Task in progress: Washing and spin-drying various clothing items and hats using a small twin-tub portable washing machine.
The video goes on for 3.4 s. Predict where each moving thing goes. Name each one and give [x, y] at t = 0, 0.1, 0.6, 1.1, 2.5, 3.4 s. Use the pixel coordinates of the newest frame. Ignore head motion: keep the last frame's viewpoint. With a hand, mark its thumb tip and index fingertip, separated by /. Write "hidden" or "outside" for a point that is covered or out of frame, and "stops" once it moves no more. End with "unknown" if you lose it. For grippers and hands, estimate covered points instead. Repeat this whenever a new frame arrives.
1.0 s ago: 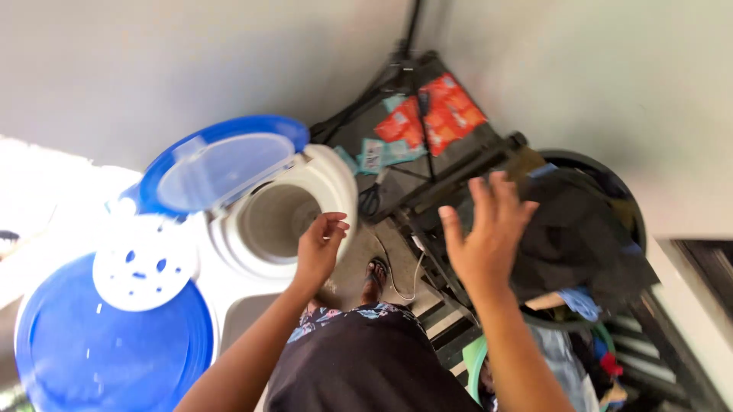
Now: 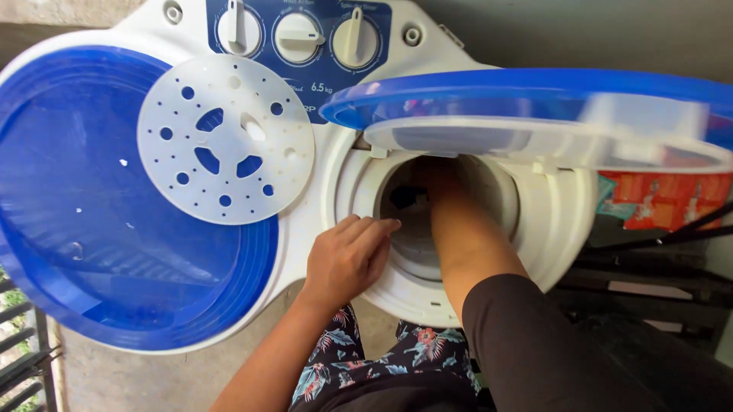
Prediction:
dark sock with white lettering: [404, 196] [401, 197] [408, 203] [419, 212] outside outside
left hand: [383, 238]/[393, 224] [382, 237]/[392, 220] [389, 244]/[399, 221] [393, 229]/[393, 205] outside outside
right hand: [388, 181]/[391, 173] [383, 178]/[385, 172] [376, 178]/[379, 178] [441, 216]/[438, 217] outside outside

